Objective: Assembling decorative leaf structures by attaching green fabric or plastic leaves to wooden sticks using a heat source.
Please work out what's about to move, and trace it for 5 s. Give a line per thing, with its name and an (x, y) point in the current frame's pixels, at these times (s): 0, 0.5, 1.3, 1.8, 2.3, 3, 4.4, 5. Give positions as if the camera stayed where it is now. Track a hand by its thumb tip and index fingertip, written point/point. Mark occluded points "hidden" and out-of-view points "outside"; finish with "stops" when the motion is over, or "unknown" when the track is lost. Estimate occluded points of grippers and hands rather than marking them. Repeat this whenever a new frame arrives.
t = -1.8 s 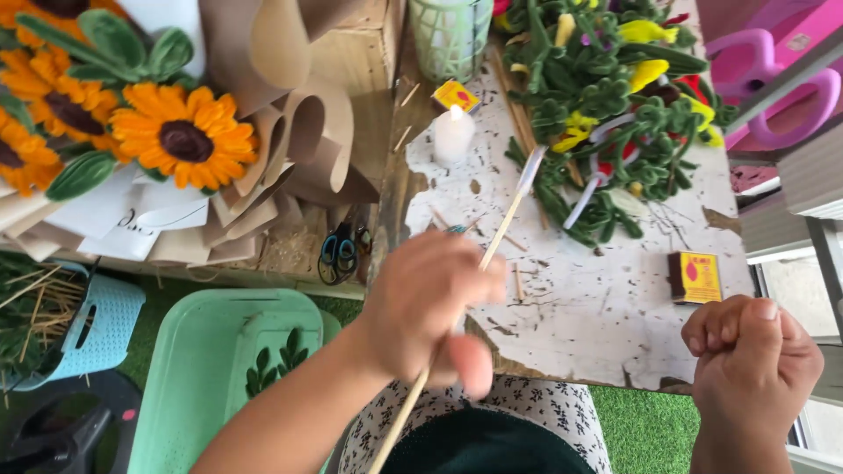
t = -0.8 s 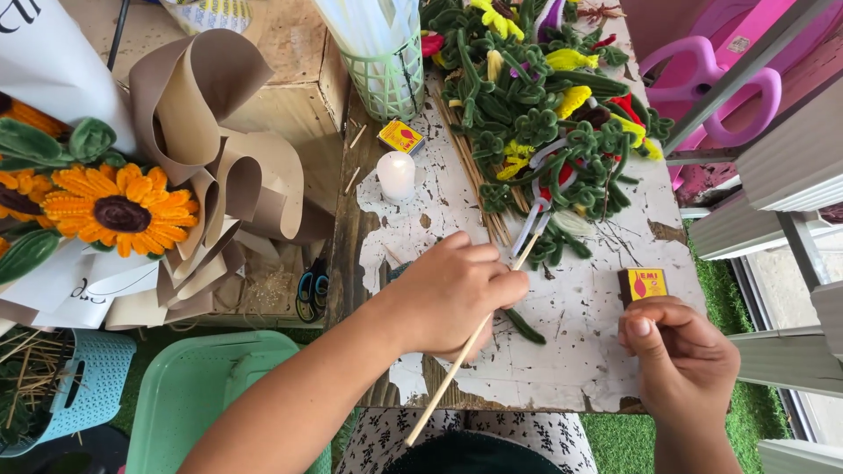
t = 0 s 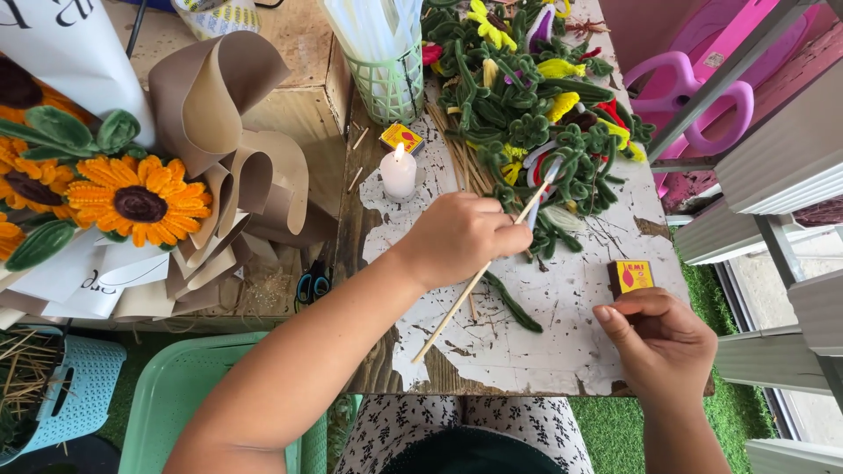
long wooden stick with glue tip: (485, 266) (493, 328) (266, 332) (283, 223) (285, 235) (292, 238) (299, 242) (335, 342)
thin wooden skewer: hidden (527, 244) (702, 305) (567, 319) (541, 291) (549, 294) (553, 301) (537, 284)
left hand: (515, 231)/(504, 244) (538, 299)/(529, 305) (298, 285)/(333, 238) (335, 192)/(346, 175) (335, 201)/(351, 192) (338, 200)/(352, 190) (339, 204)/(355, 192) (427, 305)/(436, 301)
right hand: (599, 312)/(616, 312) (592, 305)/(608, 270) (644, 310)/(628, 299) (570, 335)/(544, 361) (541, 293)/(516, 314) (553, 324)/(529, 300) (549, 323)/(537, 286) (548, 325)/(546, 317)

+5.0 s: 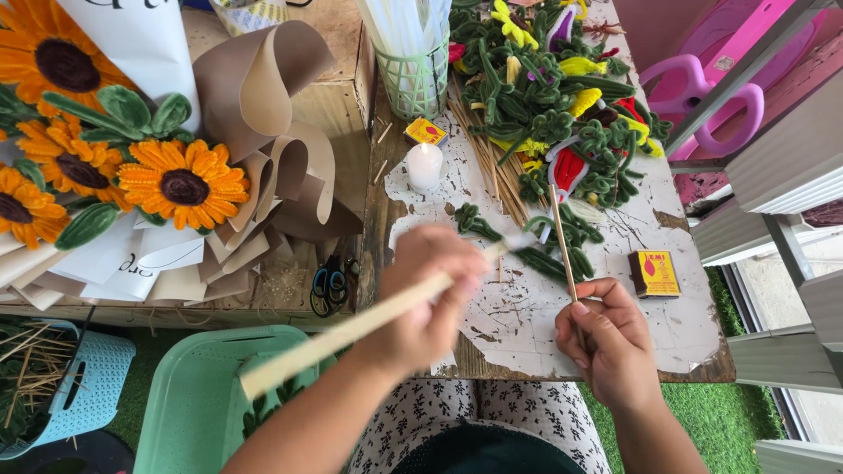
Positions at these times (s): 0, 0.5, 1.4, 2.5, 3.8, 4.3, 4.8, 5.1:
long wooden stick with glue tip: (389, 309) (490, 370) (473, 327) (491, 347) (497, 332) (477, 340) (441, 353) (442, 353)
thin wooden skewer: (568, 267) (564, 268) (608, 269) (593, 270) (571, 301) (569, 294) (564, 313) (553, 319)
long green pipe-cleaner leaf: (527, 254) (527, 254) (527, 254) (585, 211) (540, 211) (516, 251) (476, 287) (474, 304)
left hand: (477, 275)/(485, 272) (531, 312)/(540, 314) (487, 256)/(519, 255) (571, 289)/(509, 285) (580, 292)/(509, 282) (575, 311)/(502, 292) (540, 311)/(464, 289) (539, 322)/(464, 301)
right hand: (578, 307)/(576, 299) (578, 304)/(574, 305) (612, 314)/(606, 306) (590, 308)/(594, 302) (576, 323)/(578, 323) (582, 317)/(593, 331) (583, 329)/(611, 328) (543, 355)/(573, 296)

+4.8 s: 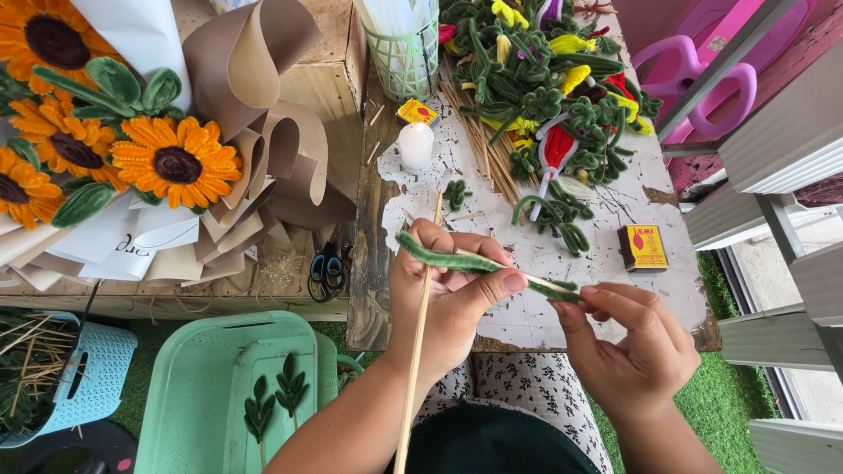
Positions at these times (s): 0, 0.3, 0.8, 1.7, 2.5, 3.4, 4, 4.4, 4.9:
long wooden stick with glue tip: (421, 323) (423, 322) (427, 320) (436, 329) (473, 326) (488, 330) (451, 319) (446, 321) (494, 288)
thin wooden skewer: (543, 283) (530, 286) (531, 302) (527, 281) (543, 280) (538, 278) (525, 305) (521, 308) (526, 280)
long green pipe-cleaner leaf: (458, 261) (454, 275) (462, 287) (462, 264) (490, 255) (536, 211) (489, 253) (483, 252) (490, 221)
left hand: (518, 280)/(445, 260) (516, 289)/(445, 272) (520, 303)/(449, 282) (521, 275)/(457, 269) (544, 268)/(488, 259) (533, 269)/(475, 261) (498, 263)/(450, 256) (492, 262)/(444, 252) (515, 232)/(461, 228)
right hand: (563, 300)/(590, 298) (525, 327)/(554, 269) (563, 307)/(553, 304) (550, 309)/(550, 307) (537, 306)/(555, 273) (549, 295)/(563, 328) (538, 318)/(540, 324) (524, 319)/(523, 314) (537, 299)/(560, 296)

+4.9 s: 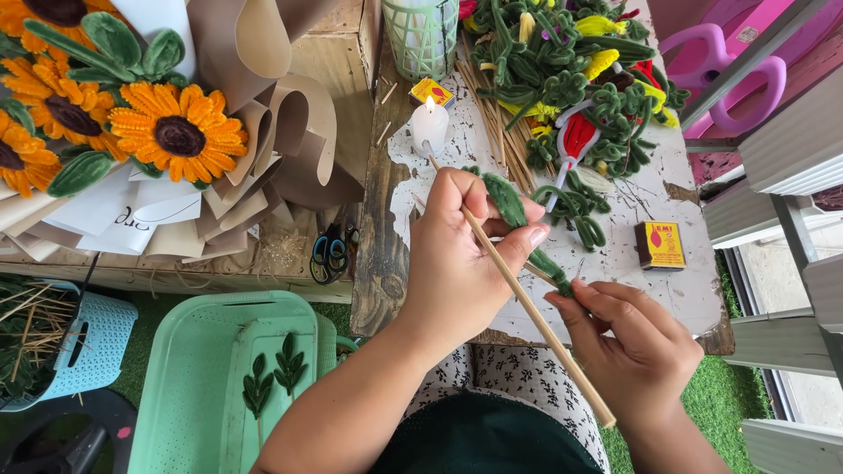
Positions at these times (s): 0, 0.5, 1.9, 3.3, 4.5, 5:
long wooden stick with glue tip: (515, 286) (503, 303) (340, 182) (406, 288) (431, 235) (546, 84)
thin wooden skewer: (547, 278) (560, 270) (594, 241) (594, 245) (622, 274) (737, 267)
long green pipe-cleaner leaf: (511, 213) (517, 215) (577, 188) (576, 181) (607, 195) (780, 173)
left hand: (540, 227)/(483, 220) (538, 225)/(484, 221) (396, 141)/(404, 132) (509, 258)/(514, 261) (516, 248)/(524, 252) (512, 59)/(516, 48)
right hand: (554, 297)/(579, 295) (575, 284)/(583, 280) (597, 276)/(604, 259) (597, 280)/(604, 260) (617, 307)/(625, 283) (715, 316)/(728, 289)

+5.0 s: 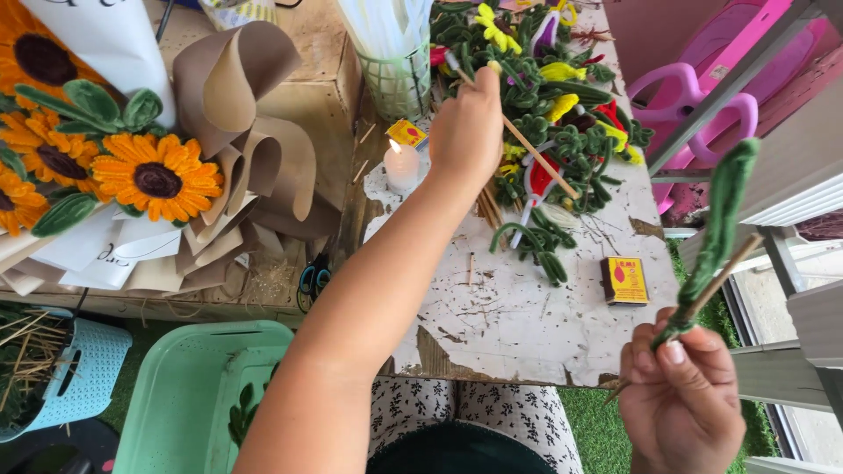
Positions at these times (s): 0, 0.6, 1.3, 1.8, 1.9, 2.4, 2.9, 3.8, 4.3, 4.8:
long wooden stick with glue tip: (514, 129) (458, 303) (457, 360) (475, 365) (479, 368) (407, 348) (395, 354) (386, 356) (379, 361) (395, 360)
thin wooden skewer: (688, 313) (621, 275) (566, 272) (558, 301) (557, 307) (545, 310) (549, 357) (532, 356) (518, 335) (520, 323)
long green pipe-cleaner leaf: (721, 224) (660, 192) (621, 192) (594, 192) (597, 188) (536, 253) (486, 327) (474, 329) (470, 287) (474, 282)
second long green pipe-cleaner leaf: hidden (617, 189) (565, 215) (557, 241) (564, 245) (491, 326) (470, 331) (464, 344) (460, 305) (469, 295)
left hand: (481, 106)/(484, 97) (519, 253)/(493, 285) (509, 325)/(476, 348) (520, 341)/(487, 378) (522, 352)/(493, 378) (512, 366)/(434, 313) (500, 369)/(420, 324) (485, 375)/(414, 328) (489, 334)/(406, 314) (492, 328)/(416, 314)
right hand: (670, 362)/(678, 336) (620, 313)/(630, 299) (551, 327)/(563, 318) (553, 321)/(566, 325) (551, 317)/(569, 327) (555, 332)/(578, 342) (522, 368)/(585, 325) (522, 349)/(540, 344) (517, 334)/(536, 333) (523, 320)/(536, 327)

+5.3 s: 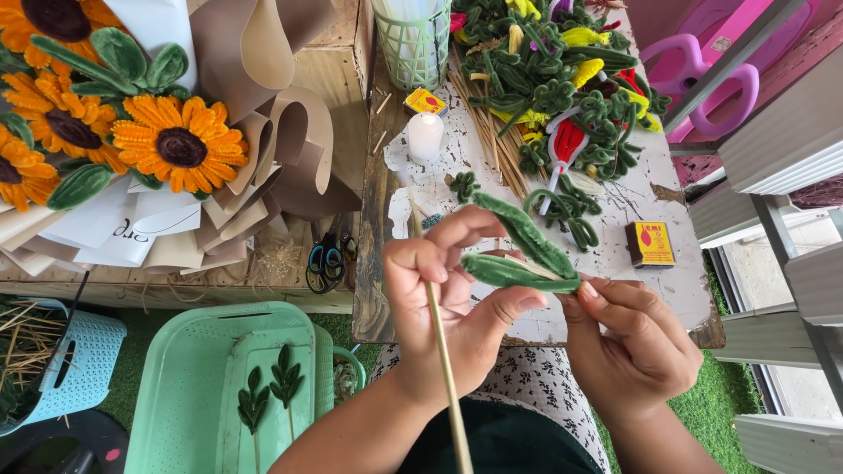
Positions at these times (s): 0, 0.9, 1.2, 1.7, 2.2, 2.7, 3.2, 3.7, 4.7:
long wooden stick with glue tip: (437, 323) (401, 328) (314, 361) (225, 427) (232, 399) (322, 184) (320, 180) (335, 183) (333, 183)
thin wooden skewer: (553, 274) (557, 302) (478, 346) outside hidden hidden hidden hidden hidden
long green pipe-cleaner leaf: (524, 233) (485, 266) (408, 332) (229, 399) hidden hidden hidden hidden hidden
second long green pipe-cleaner leaf: (514, 274) (476, 274) (392, 334) (226, 412) hidden hidden hidden hidden hidden
left hand: (531, 299)/(440, 274) (490, 294)/(411, 286) (397, 344)/(334, 356) (233, 417)/(210, 407) (250, 381)/(253, 390) (378, 122)/(383, 91) (398, 137)/(410, 128) stops
right hand: (562, 288)/(584, 303) (556, 299)/(566, 303) (482, 371)/(499, 296) (553, 272)/(535, 294) (590, 257)/(583, 265) (579, 277)/(587, 284) (621, 269)/(598, 243) (639, 274)/(614, 317) (599, 281)/(583, 269)

